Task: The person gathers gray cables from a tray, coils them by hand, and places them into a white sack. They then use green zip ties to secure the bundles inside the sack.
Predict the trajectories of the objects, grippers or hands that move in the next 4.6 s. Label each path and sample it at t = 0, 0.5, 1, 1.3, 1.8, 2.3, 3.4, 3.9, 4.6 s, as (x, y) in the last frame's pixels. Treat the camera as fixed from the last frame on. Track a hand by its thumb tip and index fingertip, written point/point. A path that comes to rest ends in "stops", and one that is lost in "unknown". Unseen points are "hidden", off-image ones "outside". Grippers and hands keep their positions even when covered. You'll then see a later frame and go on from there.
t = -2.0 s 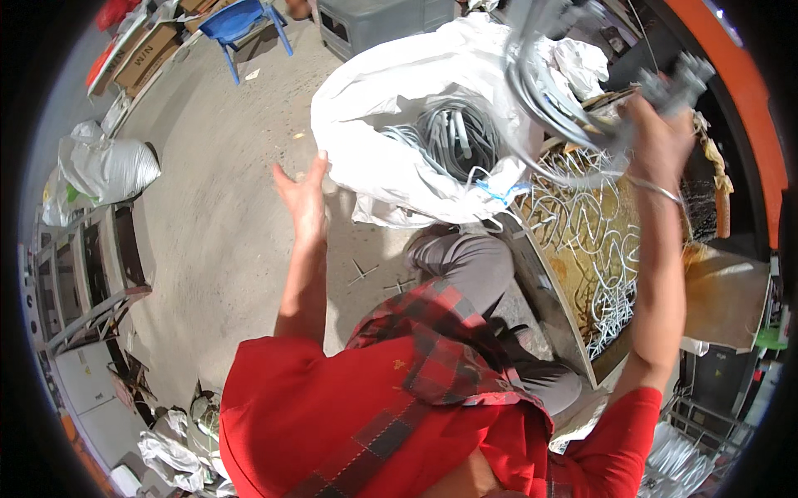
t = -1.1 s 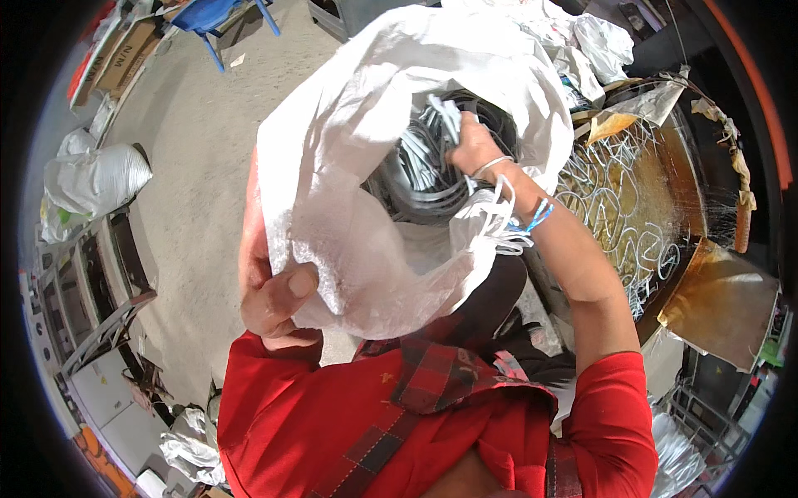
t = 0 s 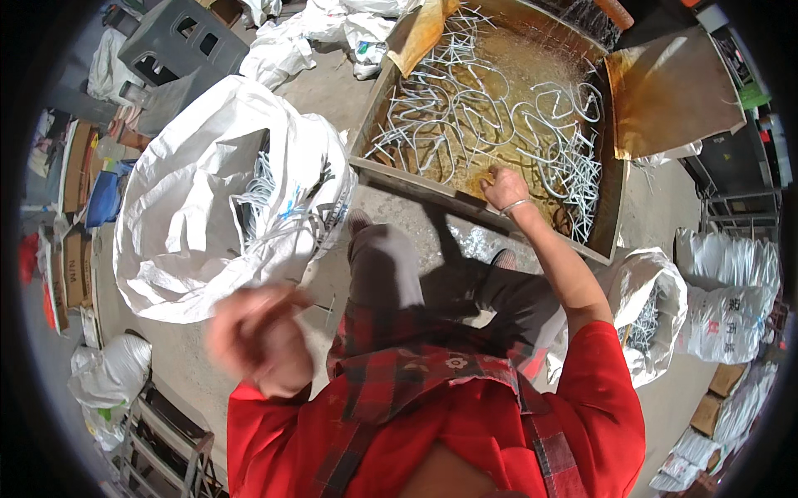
bundle of gray curved cables: hidden (469, 127) (472, 159) (505, 148) (457, 120) (406, 105) (481, 135) (481, 124) (476, 124)
left hand: (274, 321)/(224, 297) (429, 135)/(424, 132) (437, 123)/(431, 119) (483, 166)/(481, 127) (446, 127)/(432, 122) (427, 110)/(417, 103) (496, 142)/(490, 140) (448, 104)/(451, 116) (451, 96)/(451, 105)
right hand: (481, 181)/(490, 173) (445, 167)/(478, 135) (489, 167)/(502, 132) (521, 154)/(506, 112) (496, 93)/(507, 71) (450, 120)/(464, 115) (506, 120)/(508, 108) (515, 153)/(515, 152) (579, 174)/(585, 165)

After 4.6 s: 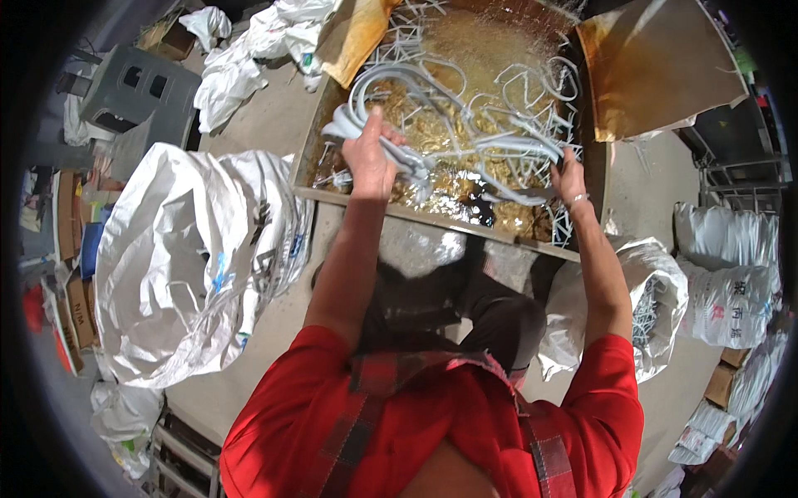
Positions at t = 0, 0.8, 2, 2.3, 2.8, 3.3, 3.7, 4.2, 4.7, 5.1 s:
bundle of gray curved cables: (418, 128) (476, 147) (405, 114) (477, 156) (473, 145) (463, 150) (457, 146) (440, 141) (441, 146) (422, 110)
small gray plastic offcut: hidden hidden hidden hidden hidden (478, 212) hidden hidden hidden (529, 253)
left hand: (374, 108)/(377, 118) (479, 173)/(479, 147) (395, 108)/(402, 108) (468, 154)/(471, 143) (442, 133)/(457, 141) (428, 121)/(439, 125) (423, 117)/(434, 124) (402, 116)/(417, 118) (419, 128)/(432, 128) (440, 134)/(430, 123)
right hand: (551, 166)/(557, 155) (555, 169)/(549, 154) (590, 171)/(587, 172) (534, 123)/(540, 121) (490, 188)/(475, 166) (496, 194)/(501, 189) (506, 208)/(515, 217) (467, 223)/(488, 152) (481, 183)/(483, 165) (543, 272)/(546, 256)

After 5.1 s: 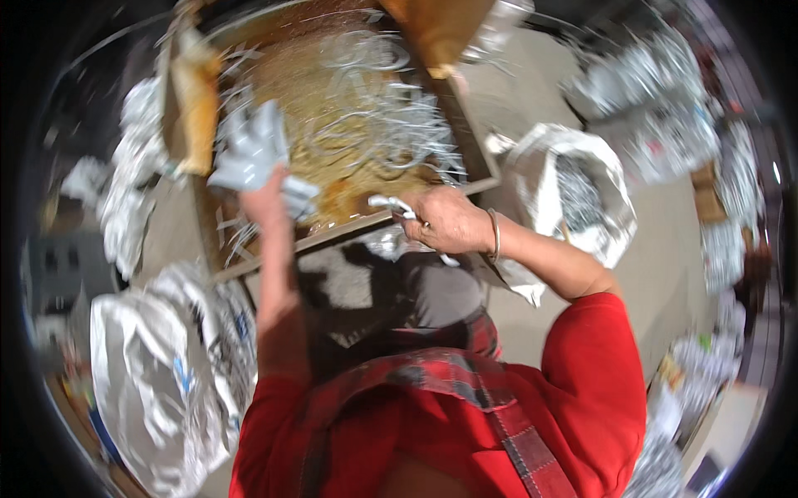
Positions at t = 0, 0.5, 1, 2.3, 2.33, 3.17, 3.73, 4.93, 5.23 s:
large white woven sack: (172, 373) (172, 373) (172, 373) (172, 373) (172, 373) (172, 373) (172, 373) (149, 391) (165, 384)
bundle of gray curved cables: (259, 156) (374, 146) (441, 195) (420, 184) (413, 186) (359, 217) (333, 230) (179, 349) (170, 347)
left hand: (283, 165)/(273, 161) (393, 188)/(378, 176) (445, 237)/(456, 209) (392, 248)/(399, 234) (395, 248)/(398, 231) (378, 269)/(366, 234) (340, 250)/(328, 211) (200, 350)/(199, 344) (205, 320)/(204, 313)
right hand: (423, 222)/(420, 207) (573, 168)/(543, 165) (556, 186)/(483, 182) (504, 151)/(452, 171) (510, 148)/(450, 169) (498, 147)/(404, 171) (424, 176)/(416, 183) (149, 316)/(137, 309) (154, 346)/(148, 328)

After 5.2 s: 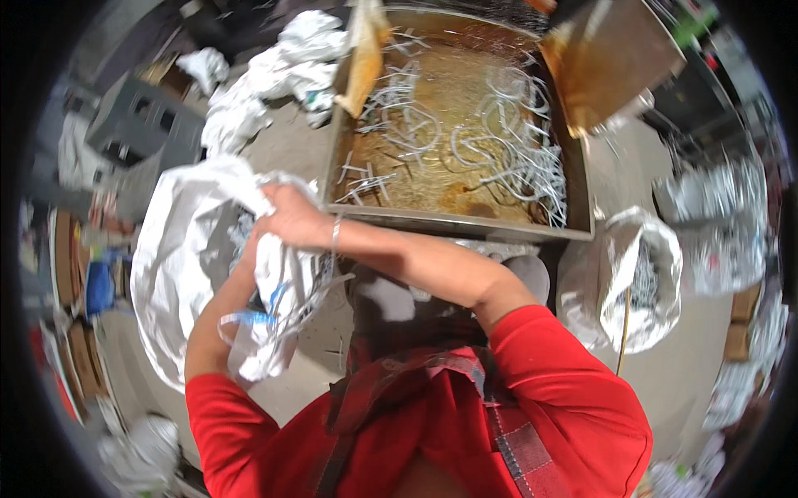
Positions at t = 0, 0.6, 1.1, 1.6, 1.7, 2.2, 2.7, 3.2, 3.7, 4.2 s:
bundle of gray curved cables: hidden (504, 173) (512, 192) (496, 159) (497, 157) (489, 178) (456, 162) (469, 164) (457, 163) (438, 142)
left hand: (296, 238)/(298, 231) (261, 277)/(249, 255) (460, 163)/(457, 161) (479, 164)/(478, 161) (491, 169)/(490, 164) (432, 164)/(431, 164) (458, 185)/(462, 175) (449, 179)/(456, 152) (446, 163)/(442, 154) (439, 152)/(430, 148)
right hand: (264, 219)/(262, 202) (507, 200)/(511, 203) (522, 208)/(527, 209) (506, 157)/(504, 162) (493, 154)/(492, 159) (499, 172)/(508, 170) (458, 162)/(460, 164) (482, 177)/(475, 171) (476, 121)/(473, 124) (503, 158)/(507, 161)

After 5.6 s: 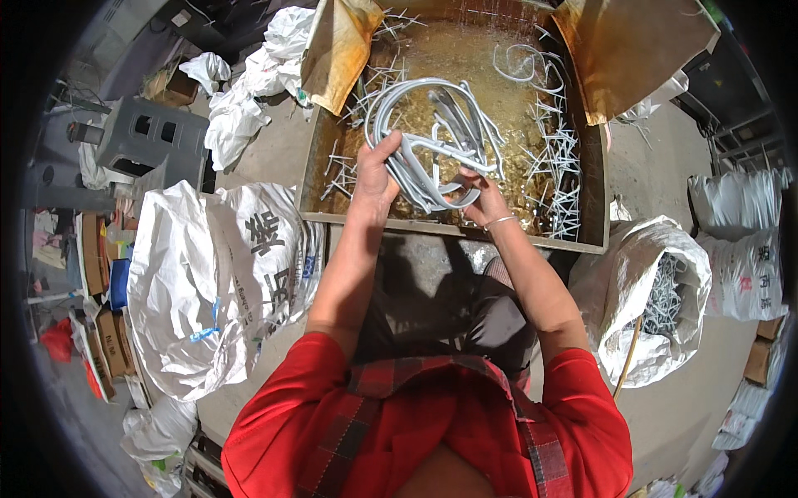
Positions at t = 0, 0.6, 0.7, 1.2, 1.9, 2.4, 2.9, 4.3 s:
bundle of gray curved cables: (430, 143) (439, 138) (436, 138) (365, 129) (480, 182) (458, 171) (435, 172) (389, 124)
small gray plastic offcut: hidden hidden hidden hidden hidden hidden (518, 165) (687, 255)
left hand: (394, 132)/(398, 130) (391, 124)/(407, 123) (385, 124)/(400, 124) (388, 129)/(379, 113) (493, 199)/(500, 182) (464, 186)/(475, 166) (419, 138)/(428, 136) (445, 155)/(439, 139)
right hand: (465, 168)/(458, 170) (477, 170)/(476, 161) (483, 169)/(482, 163) (579, 181)/(579, 161) (505, 147)/(504, 135) (478, 189)/(483, 156) (488, 159)/(496, 177) (667, 266)/(690, 237)

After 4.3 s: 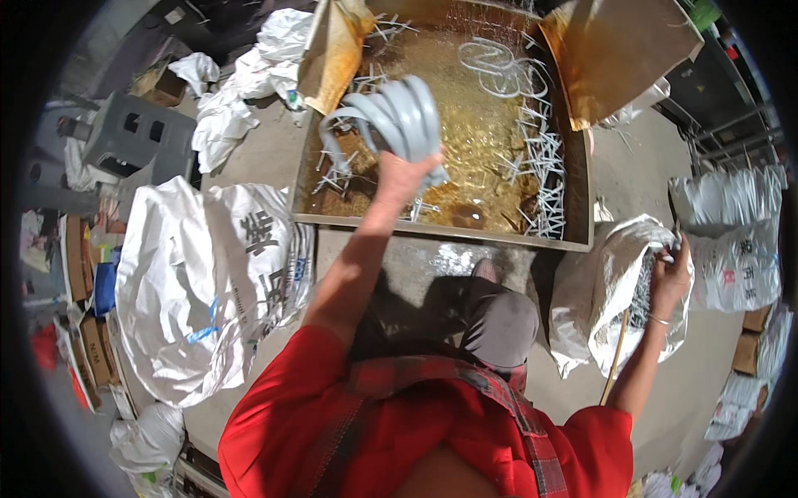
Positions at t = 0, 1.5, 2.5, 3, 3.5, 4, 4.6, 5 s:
bundle of gray curved cables: (389, 124) (510, 183) (489, 231) (487, 231) (487, 234) (473, 234) (477, 231) (441, 234)
small crumpled rag: hidden hidden (519, 226) (540, 199) (528, 185) (498, 197) (510, 188) hidden
left hand: (444, 156)/(437, 141) (502, 241)/(501, 222) (466, 282)/(475, 267) (466, 279)/(475, 264) (470, 280)/(478, 264) (481, 282)/(485, 264) (484, 275)/(486, 252) (480, 270)/(481, 249)
right hand: (652, 260)/(673, 232) (589, 327)/(590, 327) (517, 236)/(513, 218) (541, 199)/(527, 192) (533, 184)/(520, 185) (495, 198)/(489, 190) (508, 185)/(499, 188) (479, 203)/(473, 188)

